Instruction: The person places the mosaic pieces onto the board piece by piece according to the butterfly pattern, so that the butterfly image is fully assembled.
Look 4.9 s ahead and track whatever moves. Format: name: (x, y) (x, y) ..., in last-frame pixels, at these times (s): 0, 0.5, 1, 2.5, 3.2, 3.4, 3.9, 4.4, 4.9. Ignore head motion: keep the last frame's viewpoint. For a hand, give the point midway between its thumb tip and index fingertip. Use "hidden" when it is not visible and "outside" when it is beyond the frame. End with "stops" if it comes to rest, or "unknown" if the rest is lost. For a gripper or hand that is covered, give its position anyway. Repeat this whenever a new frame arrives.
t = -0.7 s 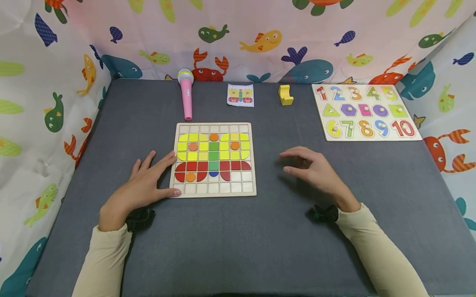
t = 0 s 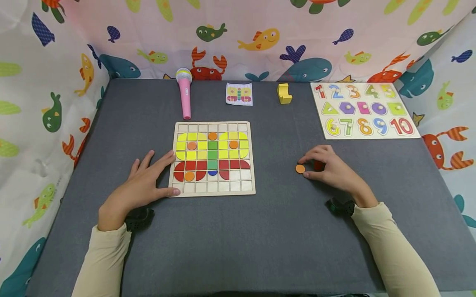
orange round mosaic piece: (300, 168) (297, 165) (266, 164) (234, 174) stops
right hand: (302, 169) (299, 167) (268, 167) (238, 176) (270, 165) (293, 161) (318, 166) (317, 168) (311, 164)

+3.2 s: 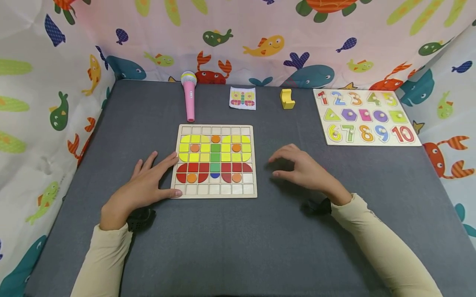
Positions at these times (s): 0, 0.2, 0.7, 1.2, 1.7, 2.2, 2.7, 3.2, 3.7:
red quarter-circle mosaic piece: (321, 170) (321, 170) (321, 170) (320, 170) (315, 167) (287, 161) (257, 166) (247, 177) (247, 178)
right hand: (273, 169) (295, 165) (319, 171) (319, 173) (313, 169) (286, 163) (257, 169) (247, 179) (246, 179)

